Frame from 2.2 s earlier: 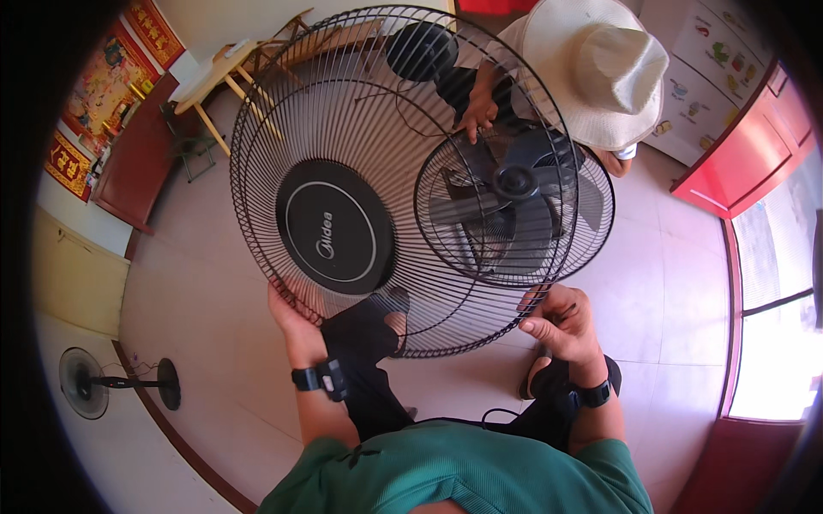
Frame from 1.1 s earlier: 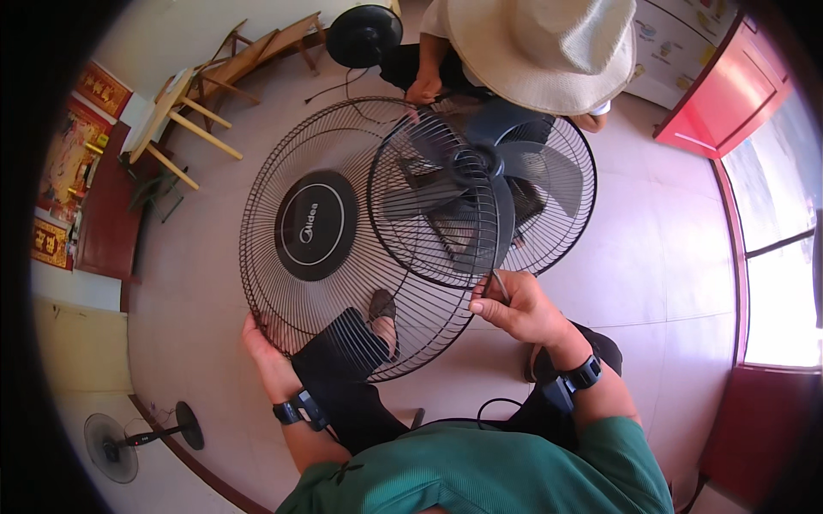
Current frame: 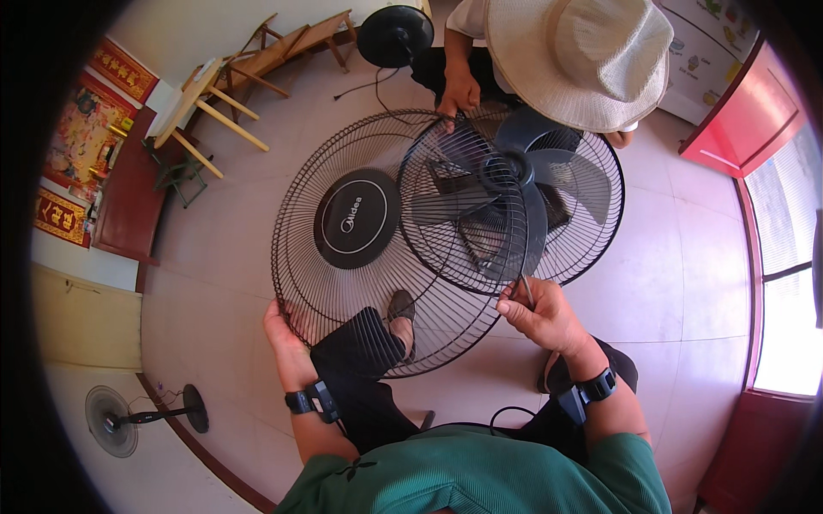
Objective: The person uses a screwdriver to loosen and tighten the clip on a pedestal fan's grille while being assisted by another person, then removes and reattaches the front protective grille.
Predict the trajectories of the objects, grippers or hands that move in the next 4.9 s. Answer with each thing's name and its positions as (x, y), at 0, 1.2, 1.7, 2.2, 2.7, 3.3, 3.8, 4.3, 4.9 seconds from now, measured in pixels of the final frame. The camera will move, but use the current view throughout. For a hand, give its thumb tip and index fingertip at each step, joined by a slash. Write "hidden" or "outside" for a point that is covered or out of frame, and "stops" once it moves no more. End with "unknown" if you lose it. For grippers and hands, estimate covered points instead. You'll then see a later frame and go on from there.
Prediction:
black wire front fan grille: (392, 239) (398, 236) (399, 237) (406, 237) (460, 212) (486, 195) stops
red-handled screwdriver: (529, 293) (532, 290) (533, 288) (540, 285) (601, 262) (622, 246) (627, 241) stops
left hand: (282, 292)/(296, 281) (285, 291)/(296, 284) (284, 291)/(297, 281) (290, 286)/(304, 276) (343, 251)/(360, 253) (375, 236)/(402, 248) (393, 234)/(419, 250) (398, 235)/(427, 248) (409, 233)/(424, 261)
right hand: (497, 306)/(508, 308) (501, 295)/(510, 303) (502, 295)/(512, 303) (509, 293)/(517, 300) (586, 237)/(576, 251) (613, 218)/(608, 238) (626, 209)/(621, 231) stops

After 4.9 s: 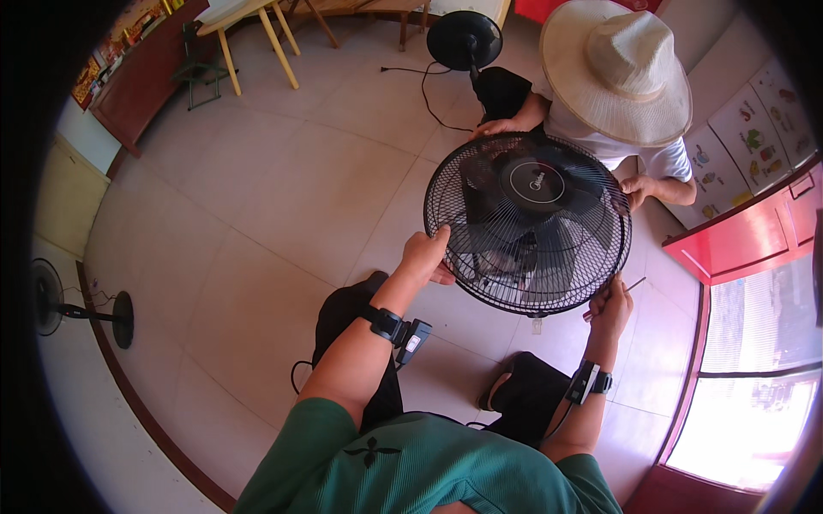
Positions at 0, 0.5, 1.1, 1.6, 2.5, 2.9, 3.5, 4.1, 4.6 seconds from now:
red-handled screwdriver: (617, 297) (618, 297) (621, 301) (615, 324) (615, 322) (616, 321) (622, 322) (611, 318) (613, 323)
left hand: (444, 222)/(442, 251) (449, 228)/(437, 251) (449, 233)/(459, 215) unknown
right hand: (621, 273)/(612, 287) (620, 276)/(611, 290) (626, 280)/(613, 287) (621, 302)/(616, 306) (622, 301)/(616, 303) (624, 301)/(617, 303) (623, 304)/(617, 306) stops

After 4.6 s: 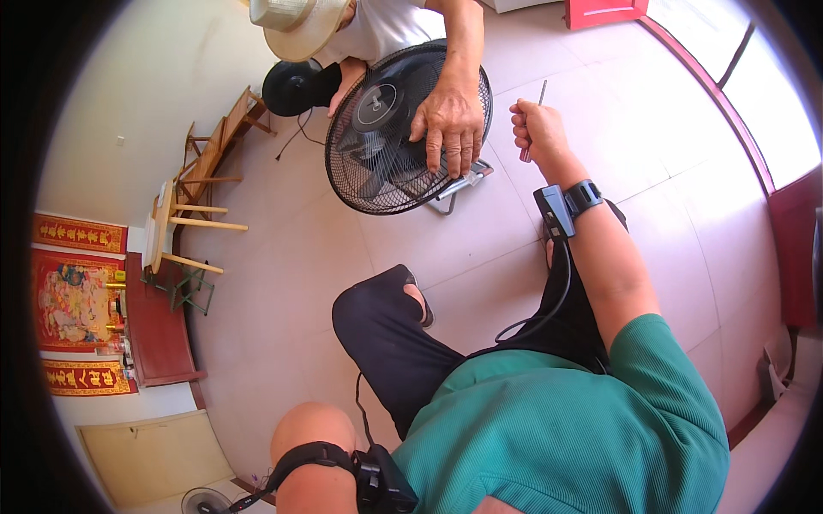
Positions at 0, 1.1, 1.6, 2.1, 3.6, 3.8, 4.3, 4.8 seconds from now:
black wire front fan grille: (400, 127) (400, 127) (400, 127) (400, 127) (395, 137) (392, 138) (390, 136) (393, 143)
red-handled screwdriver: (534, 121) (537, 122) (536, 122) (527, 133) (490, 176) (489, 176) (493, 169) (493, 170)
right hand: (514, 105)/(511, 112) (516, 103)/(514, 114) (512, 106)/(511, 116) (509, 119)/(509, 128) (468, 179)/(475, 190) (466, 176)/(473, 189) (468, 175)/(470, 185) (474, 174)/(476, 186)

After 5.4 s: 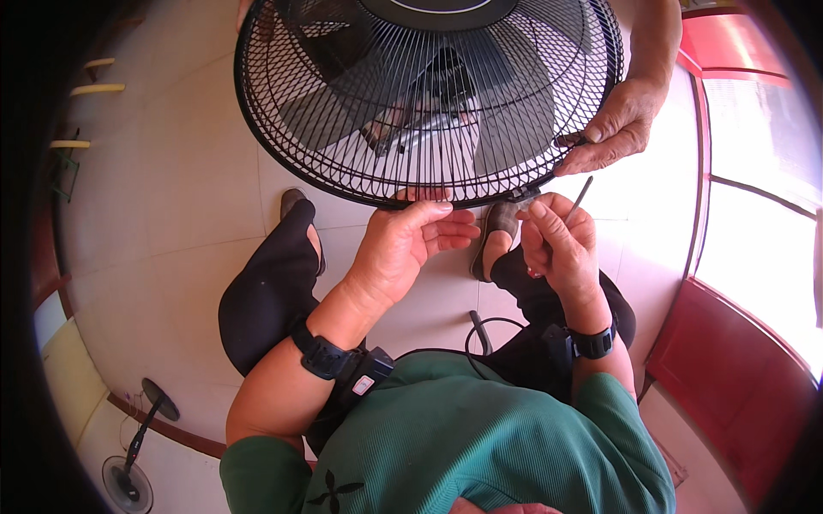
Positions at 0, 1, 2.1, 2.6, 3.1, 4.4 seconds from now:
black wire front fan grille: (428, 77) (427, 79) (409, 78) (398, 83) (398, 83) (426, 36)
red-handled screwdriver: (567, 218) (557, 221) (565, 204) (565, 206) (562, 203) (632, 118)
left hand: (438, 204)/(456, 201) (433, 200)/(449, 199) (439, 203)/(462, 197) (442, 202)/(456, 205) (434, 206)/(460, 201) (258, 88)/(267, 84)
right hand: (537, 203)/(525, 221) (528, 211)/(518, 222) (538, 183)/(529, 210) (542, 187)/(536, 214) (546, 186)/(530, 209) (618, 91)/(628, 81)

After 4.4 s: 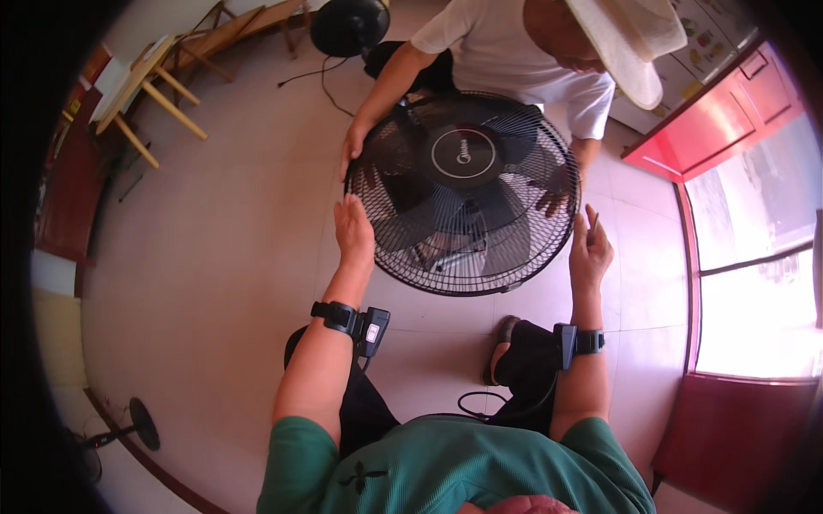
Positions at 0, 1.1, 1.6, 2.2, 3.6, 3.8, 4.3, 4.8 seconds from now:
red-handled screwdriver: (592, 234) (542, 282) (533, 293) (579, 261) (593, 230) stops
left hand: (354, 198)/(354, 196) (359, 191)/(345, 191) (367, 199)/(349, 198) (353, 201)/(343, 200) (387, 188)/(371, 178) (366, 197)/(358, 188) (361, 201)/(358, 206) (369, 199)/(364, 208)
right hand: (580, 217)/(589, 208) (525, 270)/(535, 300) (511, 292)/(515, 299) (562, 244)/(563, 244) (579, 218)/(580, 218) (584, 216)/(581, 218) (584, 217)/(579, 231) (582, 217)/(577, 228)

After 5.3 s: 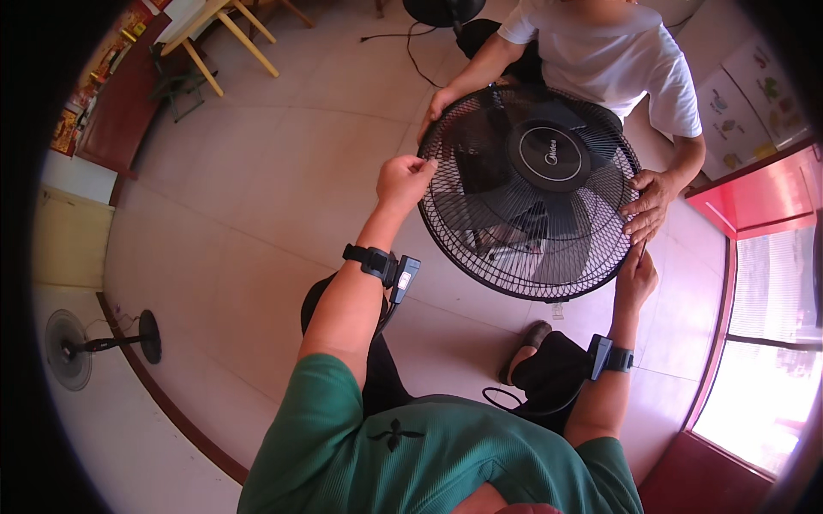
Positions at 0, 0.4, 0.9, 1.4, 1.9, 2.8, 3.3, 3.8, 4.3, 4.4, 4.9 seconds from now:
red-handled screwdriver: (639, 260) (638, 263) (622, 256) (632, 260) (632, 265) (612, 276) (617, 266) (613, 273) (608, 274) stops
left hand: (434, 162)/(428, 169) (434, 164)/(420, 171) (416, 152)/(409, 163) (415, 153)/(409, 160) (411, 153)/(408, 160) (402, 146)/(403, 151) (412, 148)/(418, 159) (393, 154)/(408, 160) (391, 150)/(405, 154) (392, 151)/(405, 157) (394, 153)/(413, 158)
right hand: (638, 244)/(633, 246) (638, 247)/(630, 251) (619, 242)/(618, 248) (621, 243)/(617, 259) (626, 243)/(623, 239) (617, 251)/(609, 264) (622, 239)/(601, 267) (622, 240)/(604, 266) (620, 243)/(600, 256) stops

